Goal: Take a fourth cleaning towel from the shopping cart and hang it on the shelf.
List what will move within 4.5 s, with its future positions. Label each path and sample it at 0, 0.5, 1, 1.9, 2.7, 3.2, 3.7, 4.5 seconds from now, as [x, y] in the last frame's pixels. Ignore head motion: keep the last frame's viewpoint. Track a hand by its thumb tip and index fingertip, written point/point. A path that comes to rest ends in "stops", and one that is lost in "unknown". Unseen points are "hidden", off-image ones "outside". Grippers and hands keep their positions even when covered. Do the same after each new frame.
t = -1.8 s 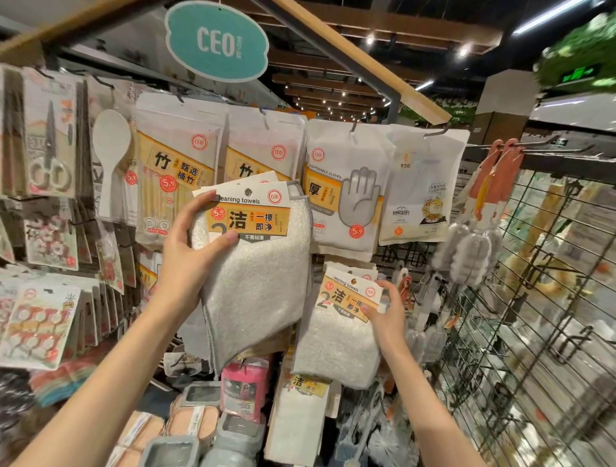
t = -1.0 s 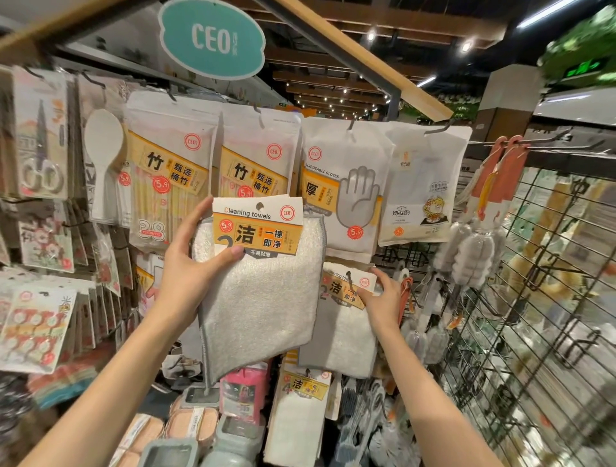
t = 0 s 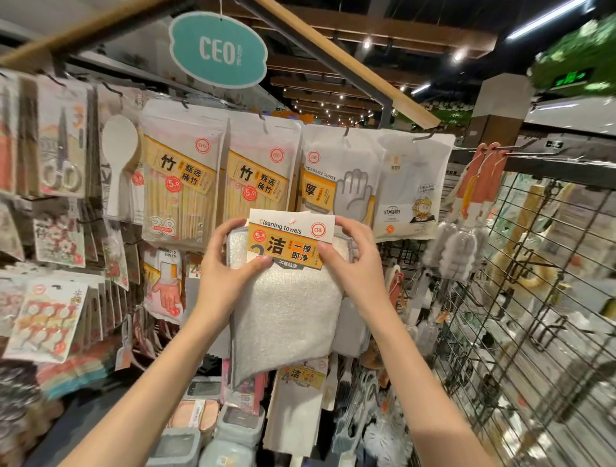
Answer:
white cleaning towel pack: [286, 294] [287, 296] [316, 321] [335, 313] [342, 308] [365, 320] stops
white cleaning towel pack: hidden [240, 262] [251, 272] [258, 277] [271, 289] [292, 298] [296, 301] [328, 332]
left hand: [271, 258]/[248, 220] [274, 254]/[245, 226] [238, 239]/[224, 207] [242, 244]/[230, 214] [256, 257]/[245, 225] [276, 261]/[265, 226] [283, 264]/[276, 233] [312, 302]/[314, 270]
right hand: [318, 243]/[328, 217] [324, 257]/[336, 216] [349, 290]/[354, 259] [357, 292]/[363, 269] [353, 286]/[364, 267] [336, 233]/[338, 213] [324, 261]/[334, 218] [353, 303]/[360, 274]

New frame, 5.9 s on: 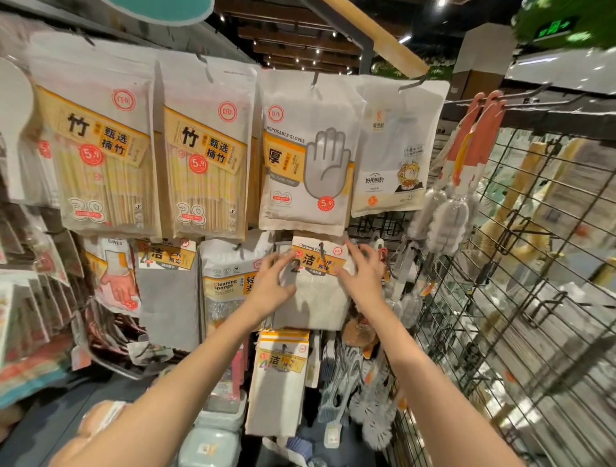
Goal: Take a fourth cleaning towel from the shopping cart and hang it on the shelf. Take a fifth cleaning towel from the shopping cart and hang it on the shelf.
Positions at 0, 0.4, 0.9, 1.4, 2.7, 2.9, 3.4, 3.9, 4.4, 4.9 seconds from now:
left hand: [293, 288]/[296, 250] [281, 386]/[281, 344] outside outside unknown
right hand: [335, 266]/[346, 241] [316, 353]/[328, 325] outside/[244, 466] outside unknown

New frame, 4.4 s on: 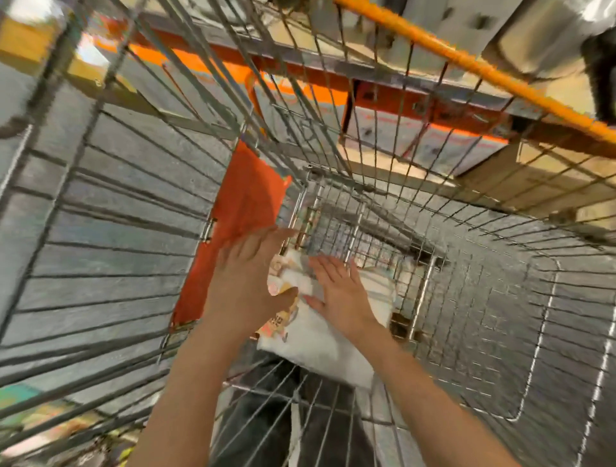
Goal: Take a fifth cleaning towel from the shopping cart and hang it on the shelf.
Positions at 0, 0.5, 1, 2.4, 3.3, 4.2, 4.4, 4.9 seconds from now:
right hand: [302, 292]/[311, 253] [288, 293]/[298, 248] [284, 300]/[294, 254] [275, 313]/[276, 271] [277, 298]/[270, 265] [278, 306]/[276, 267] [287, 312]/[286, 274] [296, 309]/[294, 269]

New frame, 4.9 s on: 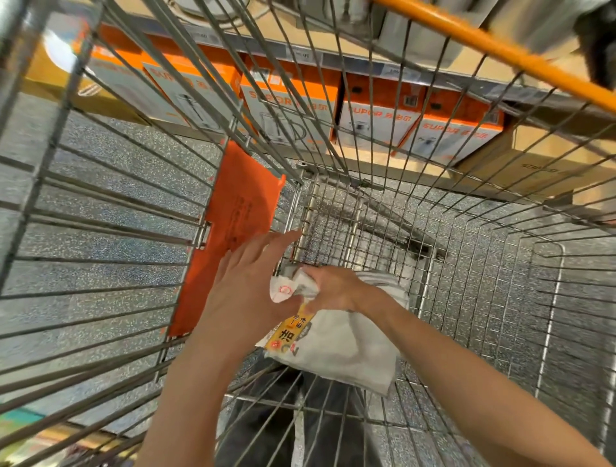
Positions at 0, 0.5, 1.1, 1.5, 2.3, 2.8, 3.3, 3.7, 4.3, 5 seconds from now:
white cleaning towel pack: [332, 337] [358, 340] hidden hidden hidden hidden hidden hidden hidden hidden
left hand: [301, 293]/[302, 225] [324, 310]/[317, 234] unknown
right hand: [299, 314]/[295, 272] [337, 312]/[340, 269] outside unknown

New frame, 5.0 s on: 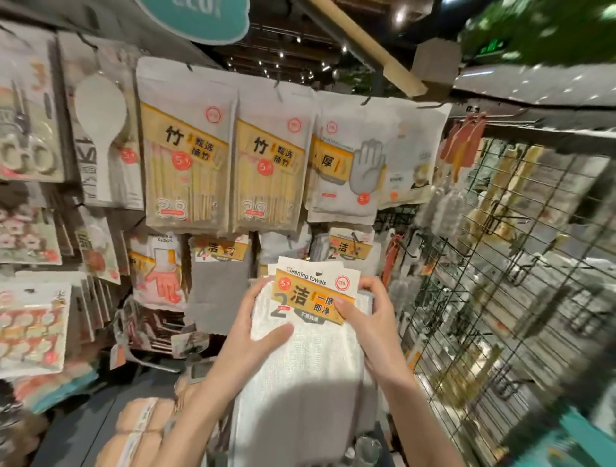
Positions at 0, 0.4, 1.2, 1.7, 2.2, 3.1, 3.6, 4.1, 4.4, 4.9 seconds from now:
white cleaning towel pack: [300, 371] [371, 346] [384, 322] [401, 307] [380, 291] [373, 266] [379, 230] stops
white cleaning towel pack: hidden [306, 324] [312, 334] [331, 334] [323, 317] [339, 302] [346, 304] [358, 315] [361, 322] [365, 315]
left hand: [294, 329]/[277, 280] [334, 317]/[322, 287] [331, 303]/[313, 292] [316, 307]/[308, 300] [300, 296]/[293, 289] [313, 284]/[306, 273] [322, 283]/[313, 271] [331, 286]/[326, 260] [336, 292]/[328, 258] [345, 286]/[319, 261]
right hand: [333, 299]/[346, 289] [371, 289]/[378, 279] [389, 269]/[398, 261] [394, 264]/[402, 244] [376, 256]/[384, 237] [368, 242]/[373, 226] [372, 236]/[373, 222] [350, 267]/[360, 232] [362, 270]/[374, 248] [369, 262]/[381, 236]

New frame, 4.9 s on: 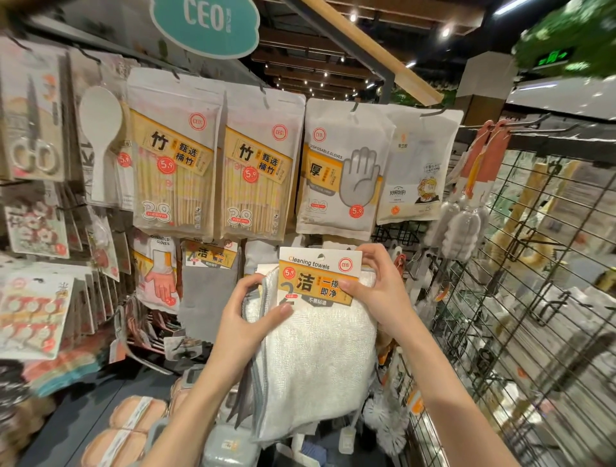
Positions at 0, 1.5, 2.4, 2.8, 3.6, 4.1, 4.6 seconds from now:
white cleaning towel pack: [316, 342] [345, 304] [352, 290] [354, 290] [346, 254] stops
white cleaning towel pack: [256, 347] [268, 318] [288, 320] [296, 324] [297, 345] [297, 351] [297, 358]
left hand: [297, 306]/[271, 275] [254, 288]/[238, 264] [272, 289]/[258, 265] [271, 293]/[266, 267] [279, 303]/[262, 261] [282, 303]/[267, 265] [281, 307]/[278, 290]
right hand: [339, 282]/[351, 253] [360, 274]/[369, 254] [362, 266]/[366, 250] [362, 263]/[369, 245] [315, 301]/[327, 262] [320, 298]/[334, 270] [319, 299]/[328, 268]

